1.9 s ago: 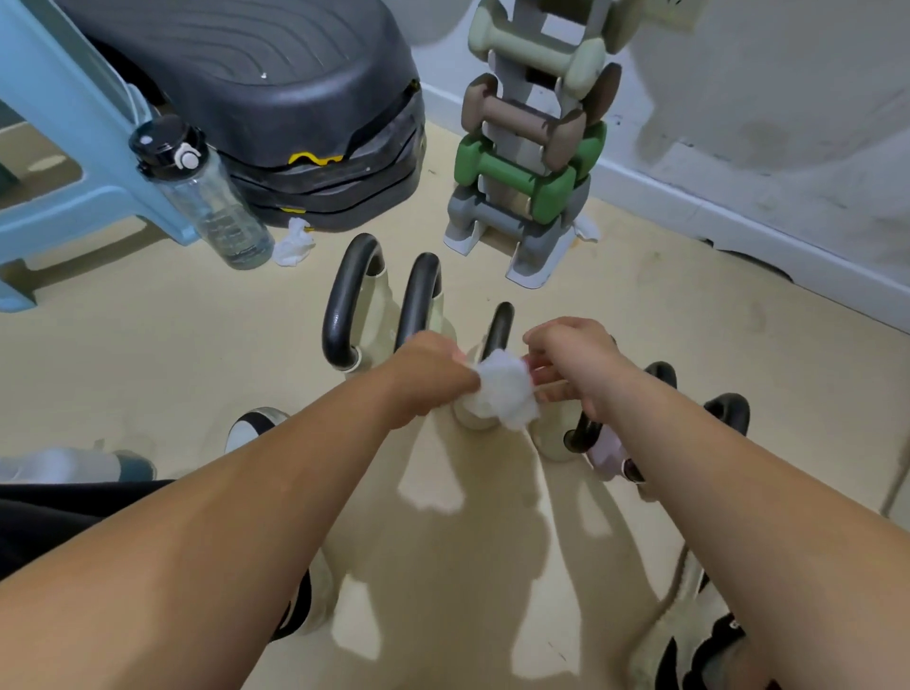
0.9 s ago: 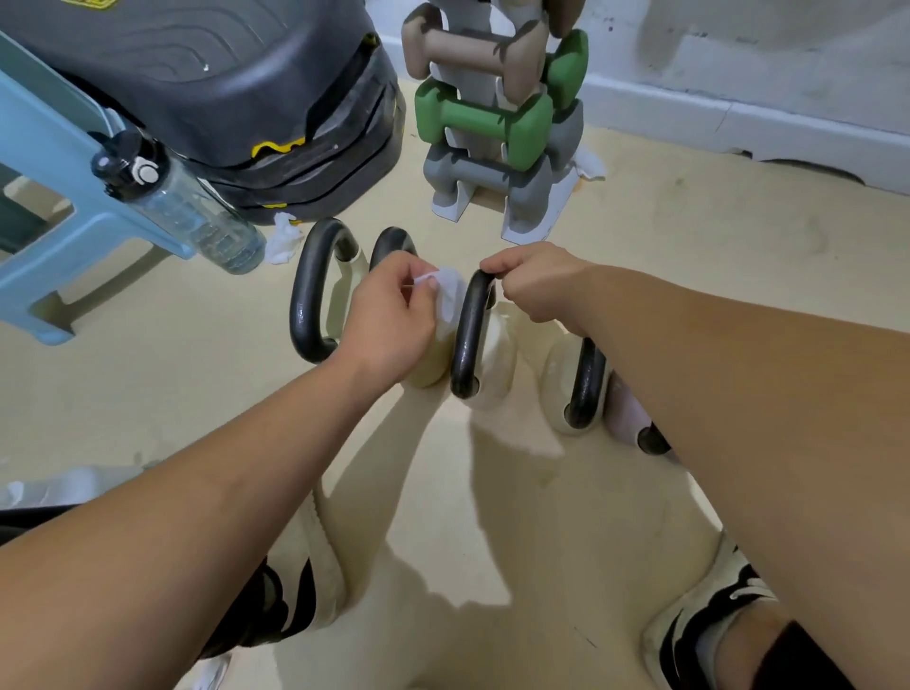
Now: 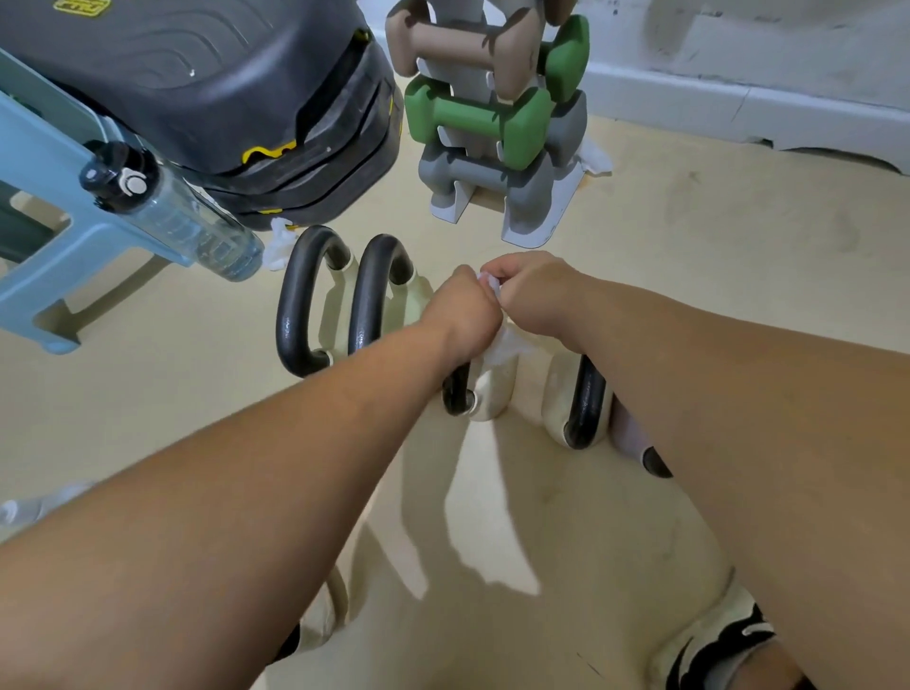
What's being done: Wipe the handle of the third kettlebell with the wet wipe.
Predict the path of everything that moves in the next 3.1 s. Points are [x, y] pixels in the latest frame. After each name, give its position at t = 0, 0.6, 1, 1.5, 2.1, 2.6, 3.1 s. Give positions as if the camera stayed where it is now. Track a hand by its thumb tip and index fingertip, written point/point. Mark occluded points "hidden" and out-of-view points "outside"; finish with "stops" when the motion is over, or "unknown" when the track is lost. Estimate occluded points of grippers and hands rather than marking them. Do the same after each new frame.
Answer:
white wet wipe: [500, 327] [497, 337] [485, 361] [471, 376] [477, 320] [465, 379] [470, 326]
left hand: [486, 280]/[476, 291] [476, 284]/[471, 294] [465, 341]/[459, 319] [472, 389]/[446, 341] [470, 344]/[441, 301] [457, 380]/[436, 322] [475, 357]/[466, 319]
right hand: [487, 280]/[477, 288] [480, 281]/[470, 290] [508, 296]/[490, 288] [459, 283]/[469, 284] [473, 280]/[471, 281] [464, 280]/[459, 272] [485, 283]/[479, 284]

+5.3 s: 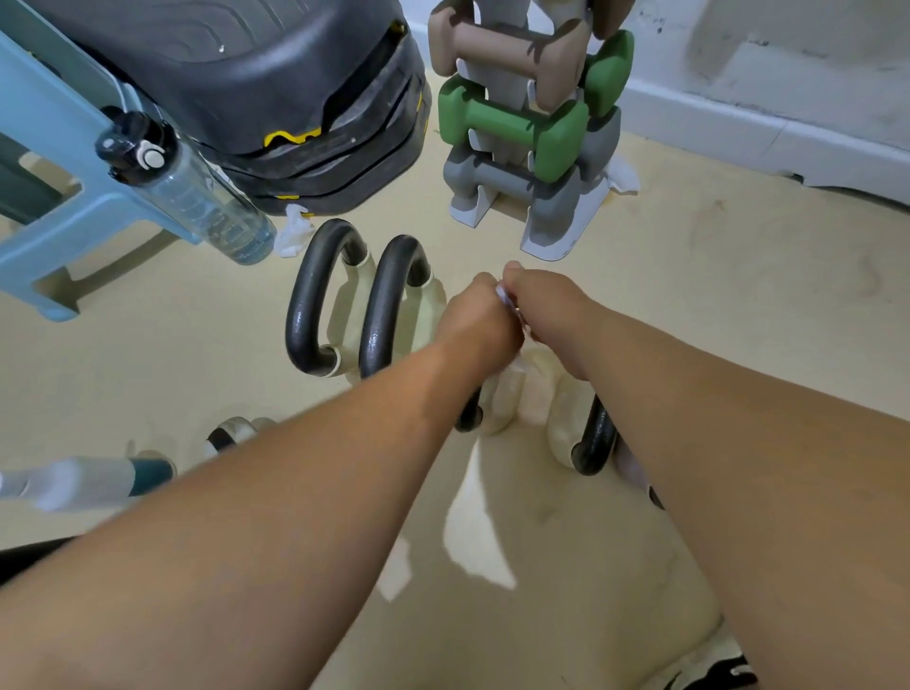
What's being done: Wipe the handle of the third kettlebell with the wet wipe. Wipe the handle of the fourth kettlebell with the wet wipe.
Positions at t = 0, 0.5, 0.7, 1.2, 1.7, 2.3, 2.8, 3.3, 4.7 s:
white wet wipe: [506, 297] [493, 310] [505, 291] [474, 406] [417, 218] hidden hidden [447, 272] [611, 416]
small cream kettlebell with black handle: [582, 428] [582, 428] [582, 428] [582, 428] [582, 428] [582, 428] [582, 428] [582, 428] [609, 394]
left hand: [495, 317]/[493, 304] [489, 320]/[490, 328] [499, 306]/[497, 302] [446, 387]/[448, 377] [428, 251]/[430, 208] [352, 253]/[394, 282] [337, 246]/[370, 277] [367, 247]/[378, 237] [617, 413]/[604, 426]
right hand: [514, 275]/[505, 304] [507, 269]/[498, 302] [514, 257]/[505, 289] [483, 256]/[487, 281] [399, 211]/[390, 222] [427, 272]/[416, 277] [419, 289]/[407, 296] [445, 200]/[437, 212] [666, 323]/[650, 322]

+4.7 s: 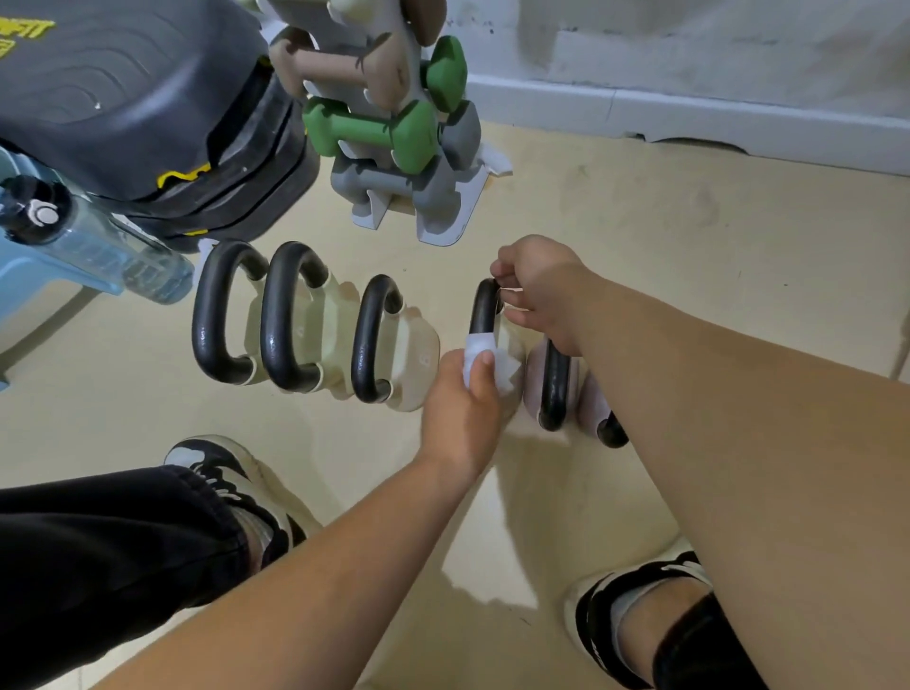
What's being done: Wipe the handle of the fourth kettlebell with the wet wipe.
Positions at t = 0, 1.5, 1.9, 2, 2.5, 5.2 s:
white wet wipe: [481, 357] [489, 348] [488, 330] [487, 376] [490, 318] [493, 344]
left hand: [483, 352]/[480, 368] [491, 344]/[470, 300] [501, 360]/[465, 309] [500, 396]/[463, 329] [491, 359]/[469, 311] [492, 362]/[475, 304]
right hand: [507, 269]/[496, 271] [483, 257]/[483, 278] unknown

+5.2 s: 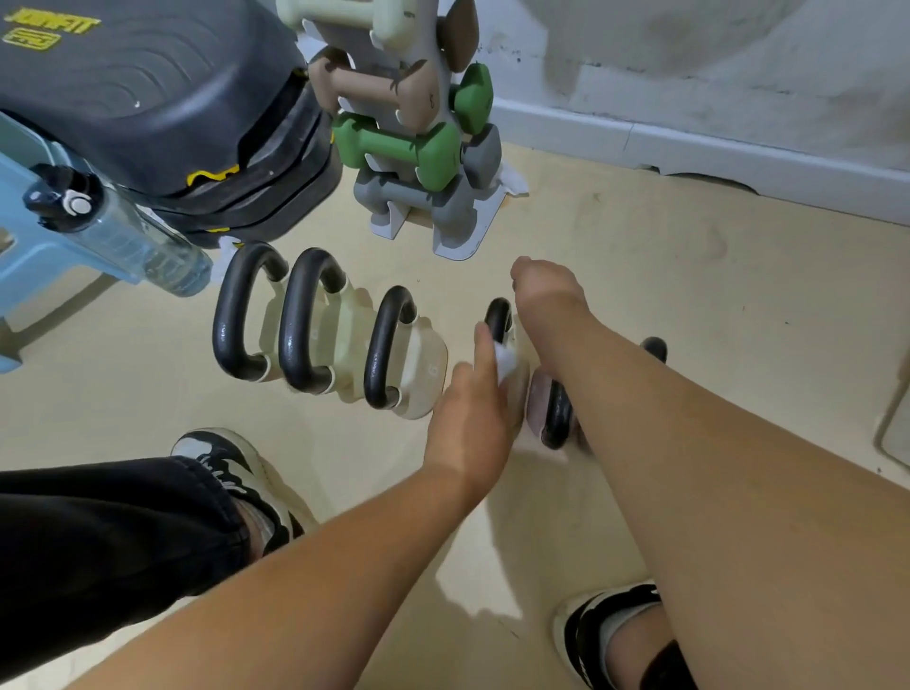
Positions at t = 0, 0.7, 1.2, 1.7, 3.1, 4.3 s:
white wet wipe: [503, 361] [493, 324] [483, 297] hidden [416, 344] [377, 401]
small cream kettlebell with black handle: [508, 356] [498, 397] [474, 400] [484, 391] [477, 373] [477, 373]
left hand: [501, 379]/[488, 322] [471, 246]/[500, 290] [434, 311]/[461, 325] [426, 375]/[445, 379] [404, 417]/[422, 427] [417, 450]/[430, 458]
right hand: [525, 264]/[509, 281] [499, 272]/[495, 291] [461, 325]/[487, 300] [477, 334]/[483, 343] [430, 377]/[432, 345] [396, 401]/[406, 424]

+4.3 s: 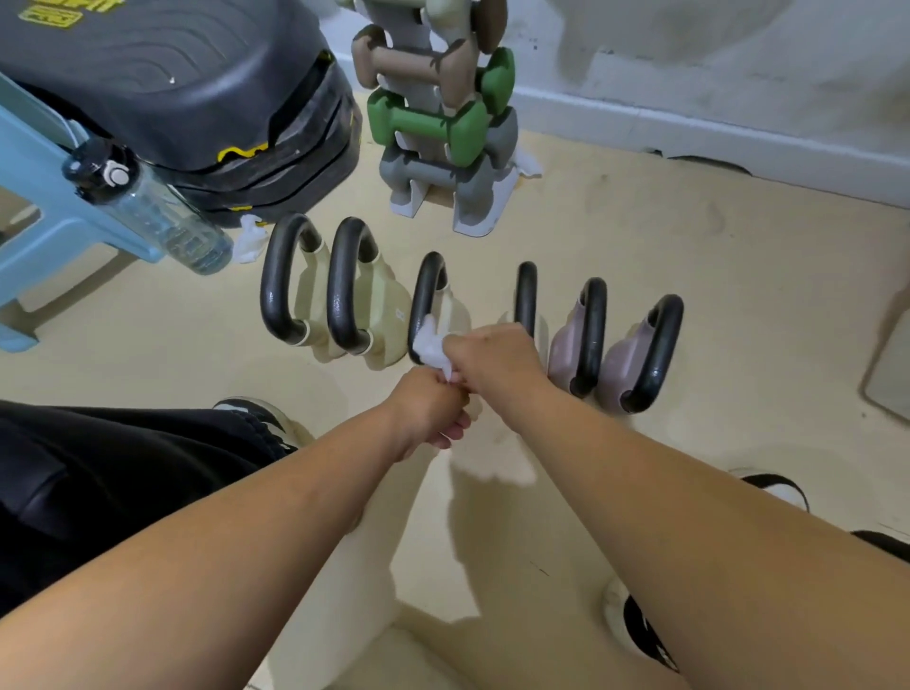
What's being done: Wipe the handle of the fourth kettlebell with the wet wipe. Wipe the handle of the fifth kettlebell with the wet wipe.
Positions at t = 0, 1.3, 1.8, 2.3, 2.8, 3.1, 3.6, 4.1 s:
white wet wipe: [432, 346] [491, 330] [641, 276] [578, 299] [583, 281] [572, 301] [580, 289] [585, 353]
left hand: [460, 397]/[471, 406] [463, 376]/[478, 376] [544, 403]/[536, 421] [542, 394]/[546, 407] [601, 384]/[583, 386] [562, 385]/[567, 389] [577, 398]/[557, 386] [546, 430]/[555, 412]
right hand: [450, 345]/[458, 367] [495, 322]/[500, 326] [643, 266]/[637, 306] [575, 335]/[601, 277] [583, 291]/[596, 264] [558, 332]/[586, 288] [591, 307]/[584, 295] [552, 412]/[569, 341]

